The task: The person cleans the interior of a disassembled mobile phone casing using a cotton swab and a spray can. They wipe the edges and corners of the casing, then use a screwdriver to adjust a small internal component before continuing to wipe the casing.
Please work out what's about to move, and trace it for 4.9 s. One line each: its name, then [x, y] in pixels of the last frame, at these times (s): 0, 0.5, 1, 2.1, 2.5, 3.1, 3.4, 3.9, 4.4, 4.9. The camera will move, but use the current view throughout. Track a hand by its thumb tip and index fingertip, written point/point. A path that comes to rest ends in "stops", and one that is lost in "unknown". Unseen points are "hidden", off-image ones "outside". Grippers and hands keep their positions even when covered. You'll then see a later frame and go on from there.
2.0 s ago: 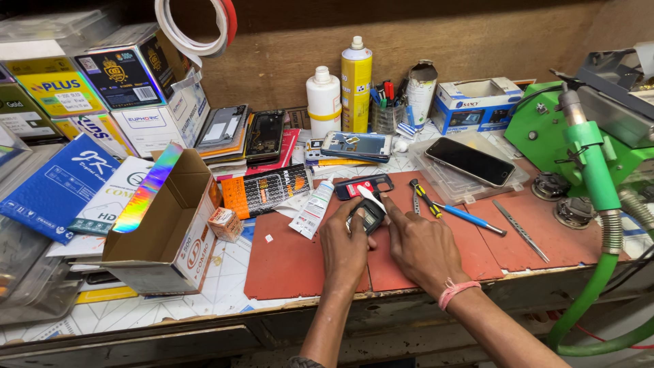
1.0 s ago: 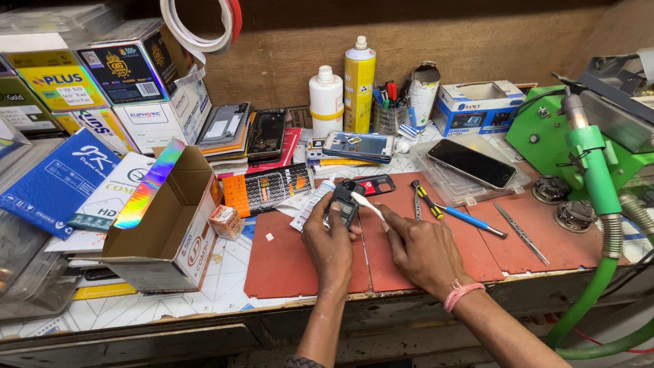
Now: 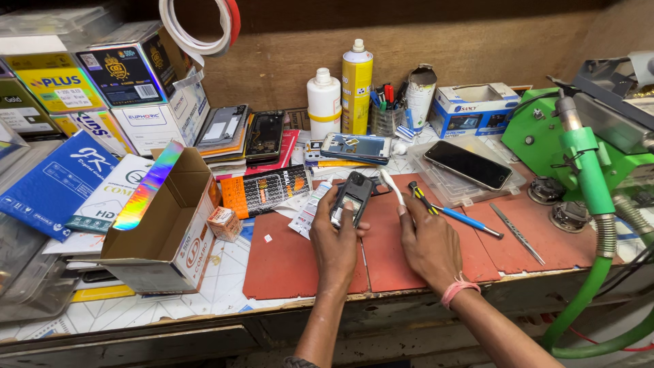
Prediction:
black mobile phone body: [352, 200] [352, 208] [336, 206] [336, 207] [345, 215] [370, 222] [370, 215] [370, 229] [373, 236] [374, 237]
white toothbrush: [400, 200] [396, 205] [390, 217] [393, 209] stops
left hand: [350, 204]/[340, 188] [356, 203]/[335, 191] [330, 198]/[307, 190] [333, 202]/[308, 192] [340, 195]/[316, 191] [358, 202]/[347, 210] [359, 193]/[349, 201] [359, 211]/[345, 215] [359, 223]/[348, 225] [361, 222]/[350, 226]
right hand: [402, 210]/[403, 198] [396, 214]/[401, 201] [387, 221]/[399, 229] [392, 214]/[400, 228] [401, 216]/[405, 215] [374, 155]/[385, 119] [357, 69]/[372, 5] [345, 69]/[345, 23] [354, 71]/[354, 28] [350, 82]/[361, 40]

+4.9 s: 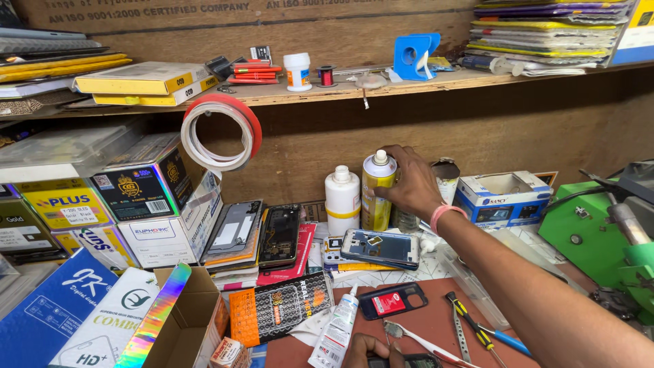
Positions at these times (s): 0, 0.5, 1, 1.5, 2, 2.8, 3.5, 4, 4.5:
black mobile phone body: [409, 362] [411, 365] [409, 365] [403, 364] outside [391, 347] [376, 305] [375, 306] [375, 310]
yellow spray can: [377, 194] [377, 196] [385, 196] [421, 186] [468, 278] [485, 301] [491, 323] [470, 340] [462, 339]
left hand: [391, 340]/[379, 346] [392, 341]/[380, 347] [393, 342]/[379, 347] [382, 340]/[372, 346] [387, 344]/[374, 347] [392, 342]/[369, 318] [377, 297]/[368, 290] [379, 306]/[372, 294] [382, 307]/[374, 292]
right hand: [373, 191]/[382, 152] [363, 198]/[387, 160] [382, 198]/[402, 164] [443, 180]/[469, 140] [468, 235]/[454, 176] [441, 269]/[445, 210] [434, 302]/[421, 235] [420, 336]/[400, 270] [416, 337]/[391, 272]

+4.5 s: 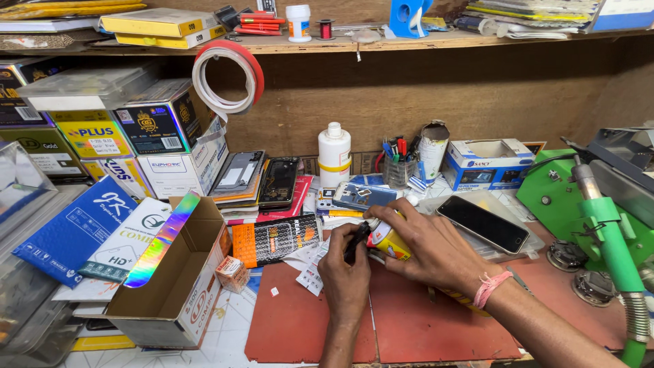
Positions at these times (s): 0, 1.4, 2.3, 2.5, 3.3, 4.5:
black mobile phone body: [356, 243] [354, 235] [354, 237] [355, 236] [349, 241] [377, 264]
white toothbrush: [409, 273] [409, 273] [409, 273] [409, 273] [409, 273] [411, 288]
yellow spray can: [425, 266] [447, 186] [371, 144] [370, 141] [372, 149] [372, 149]
left hand: [361, 241]/[356, 228] [357, 236]/[351, 229] [359, 238]/[352, 231] [358, 237]/[352, 231] [353, 243]/[345, 238] [375, 275]/[378, 249]
right hand: [386, 262]/[371, 209] [415, 148]/[441, 106] [364, 132]/[387, 95] [367, 131]/[385, 95] [391, 278]/[399, 257] [410, 289]/[420, 299]

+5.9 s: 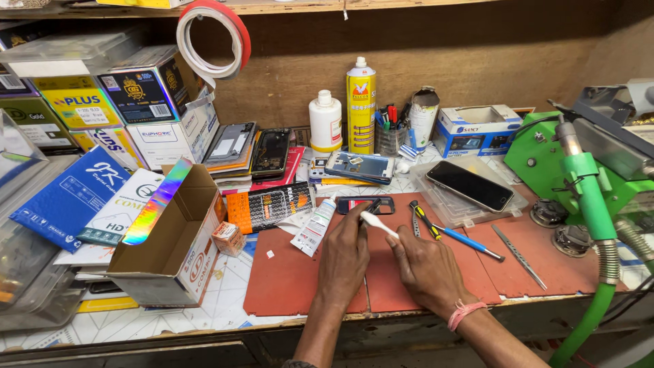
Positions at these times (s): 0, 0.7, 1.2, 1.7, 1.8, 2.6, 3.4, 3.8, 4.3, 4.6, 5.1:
black mobile phone body: [367, 215] [366, 216] [365, 216] [365, 215] [365, 212] [362, 222] [368, 228] [366, 228] [355, 223] stops
white toothbrush: [392, 234] [395, 233] [395, 231] [392, 237] [394, 235] [410, 233] [400, 239] stops
left hand: [363, 227]/[365, 203] [364, 227]/[367, 202] [364, 226]/[366, 202] [362, 229]/[365, 202] [364, 228]/[364, 201] [377, 233]/[358, 214] [376, 235]/[364, 215] [372, 236]/[361, 215] [364, 226]/[348, 212] [367, 226]/[347, 212] [371, 237]/[356, 213]

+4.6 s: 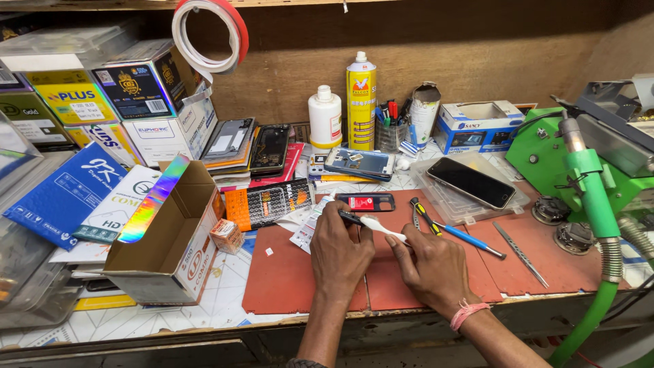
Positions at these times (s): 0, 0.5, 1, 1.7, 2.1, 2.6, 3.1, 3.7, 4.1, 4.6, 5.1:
black mobile phone body: [352, 218] [356, 220] [352, 219] [357, 219] [353, 220] [349, 220] [350, 215] [340, 215] stops
white toothbrush: [395, 235] [394, 235] [396, 236] [395, 239] [395, 240] [400, 229] [402, 226] [402, 226] [394, 236] [388, 248] [404, 226]
left hand: [366, 223]/[345, 209] [369, 234]/[354, 210] [364, 223]/[346, 211] [370, 232]/[356, 210] [368, 232]/[353, 211] [364, 220]/[358, 209] [349, 214]/[354, 208] [340, 212]/[338, 206] stops
right hand: [392, 238]/[407, 247] [390, 240]/[406, 248] [390, 239]/[407, 248] [392, 242]/[405, 252] [393, 241]/[407, 254] [395, 233]/[409, 247] [398, 229]/[413, 243] [399, 229]/[411, 249] [392, 239]/[405, 256] [387, 247]/[402, 260] [402, 230]/[411, 247]

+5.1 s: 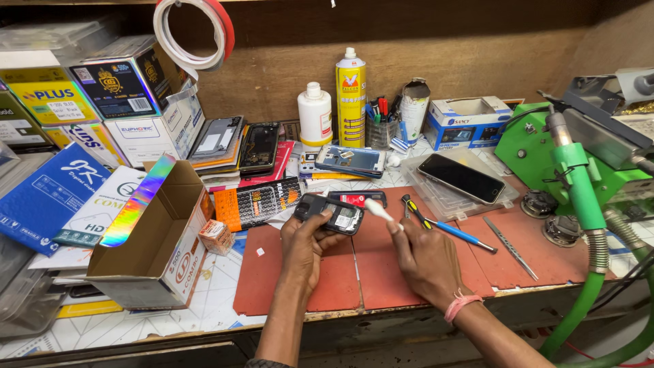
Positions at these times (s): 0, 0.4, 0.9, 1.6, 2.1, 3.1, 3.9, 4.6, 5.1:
black mobile phone body: [329, 215] [335, 216] [348, 224] [348, 227] [336, 220] [352, 224] [352, 225] [341, 231] [356, 238]
white toothbrush: [393, 222] [395, 217] [378, 238] [372, 242] [394, 215] [383, 229] [383, 229] [383, 218] [370, 233]
left hand: [327, 210]/[329, 207] [342, 220]/[329, 207] [360, 229]/[342, 223] [354, 232]/[342, 225] [341, 228]/[327, 221] [360, 230]/[344, 223] [361, 230]/[346, 224] [357, 219]/[335, 209] [370, 236]/[357, 224]
right hand: [391, 225]/[401, 242] [394, 220]/[405, 239] [375, 240]/[390, 249] [372, 245]/[387, 255] [394, 223]/[405, 244] [381, 235]/[396, 246] [380, 234]/[396, 244] [391, 227]/[392, 219] [373, 241]/[385, 249]

